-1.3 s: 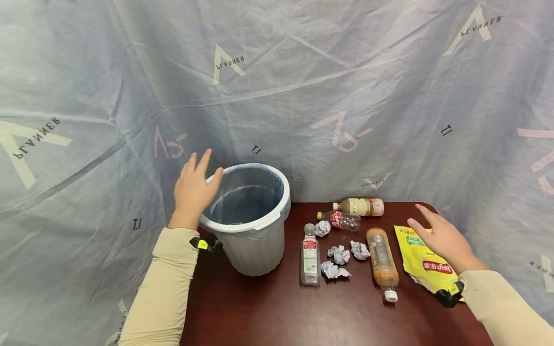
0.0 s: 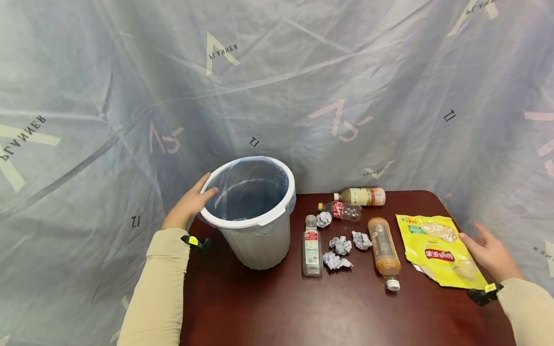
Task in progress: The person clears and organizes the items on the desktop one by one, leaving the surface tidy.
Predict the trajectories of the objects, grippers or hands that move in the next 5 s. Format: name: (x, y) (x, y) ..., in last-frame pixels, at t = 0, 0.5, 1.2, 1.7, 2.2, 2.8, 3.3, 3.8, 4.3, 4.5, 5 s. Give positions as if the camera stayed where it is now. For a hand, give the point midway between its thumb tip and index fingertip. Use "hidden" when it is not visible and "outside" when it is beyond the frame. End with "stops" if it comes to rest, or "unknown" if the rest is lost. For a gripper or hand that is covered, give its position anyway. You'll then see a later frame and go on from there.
yellow Lay's chip bag: (437, 250) (435, 250) (435, 248) hidden hidden (412, 191) (380, 173) (348, 158) (316, 151) (300, 151) (276, 155)
left hand: (213, 180) (213, 179) (213, 179) (213, 178) (212, 178) (212, 179) (217, 176) (222, 177) stops
right hand: (472, 229) (459, 248) (454, 252) unknown

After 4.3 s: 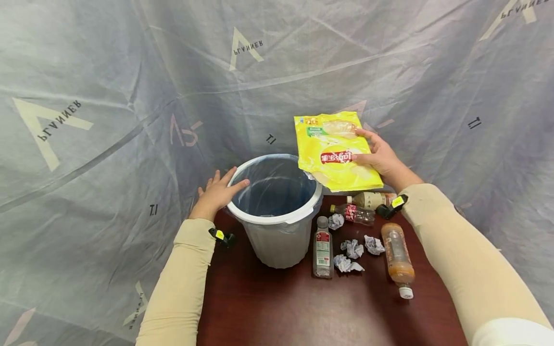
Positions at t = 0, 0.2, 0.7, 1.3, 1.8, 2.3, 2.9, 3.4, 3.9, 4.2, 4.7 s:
yellow Lay's chip bag: (335, 152) (318, 151) (293, 154) (284, 146) (280, 151) (281, 170) stops
right hand: (353, 143) (339, 143) (313, 145) (302, 141) (295, 142) (306, 136) (343, 134) (376, 142) (403, 168) (408, 185) (407, 217)

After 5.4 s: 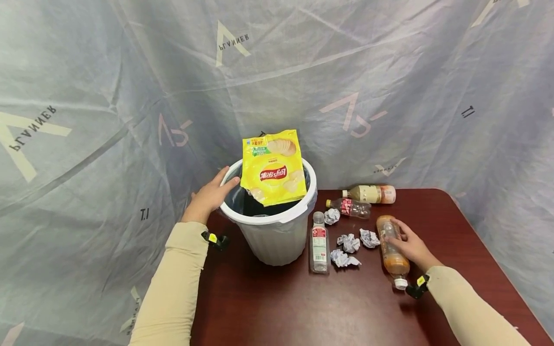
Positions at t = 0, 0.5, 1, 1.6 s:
orange bottle with white cap: (392, 249) (394, 222) (365, 184) (328, 160)
right hand: (390, 228) (392, 199) (361, 160) (322, 138)

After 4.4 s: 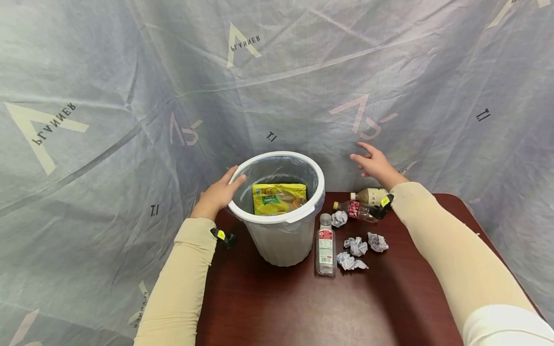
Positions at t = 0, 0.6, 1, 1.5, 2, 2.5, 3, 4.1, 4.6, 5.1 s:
clear bottle with red label and yellow cap: (357, 210) (357, 210) (357, 210) (356, 207) (355, 209) (356, 203) (363, 193) (353, 155) (326, 148) (296, 154)
right hand: (356, 148) (370, 177) (375, 194) (368, 208) (365, 213) (368, 206) (376, 194) (368, 154) (341, 147) (312, 151)

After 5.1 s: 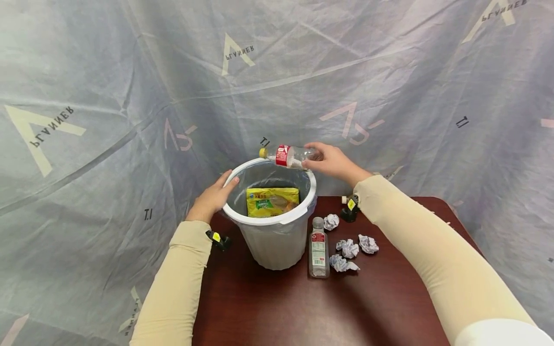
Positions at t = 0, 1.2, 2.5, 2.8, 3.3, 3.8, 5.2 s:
tea bottle with cream label: (367, 199) (367, 199) (367, 199) (367, 199) (364, 199) (364, 202) (360, 187)
right hand: (304, 155) (320, 147) (363, 174) (368, 180) (372, 192) (373, 202) (369, 189)

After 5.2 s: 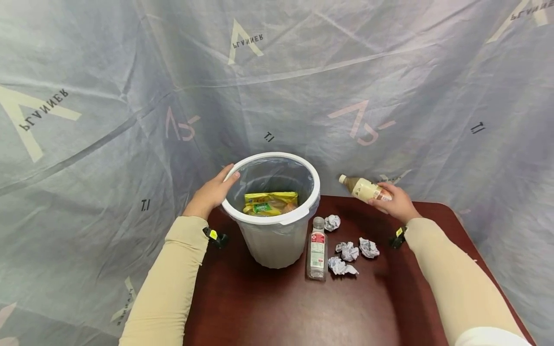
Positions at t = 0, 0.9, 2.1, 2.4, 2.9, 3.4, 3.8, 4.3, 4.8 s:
tea bottle with cream label: (366, 190) (337, 145) (272, 206) stops
right hand: (375, 193) (346, 145) (293, 142) (301, 140) (321, 146) (336, 176) (327, 205) (317, 228) (312, 236)

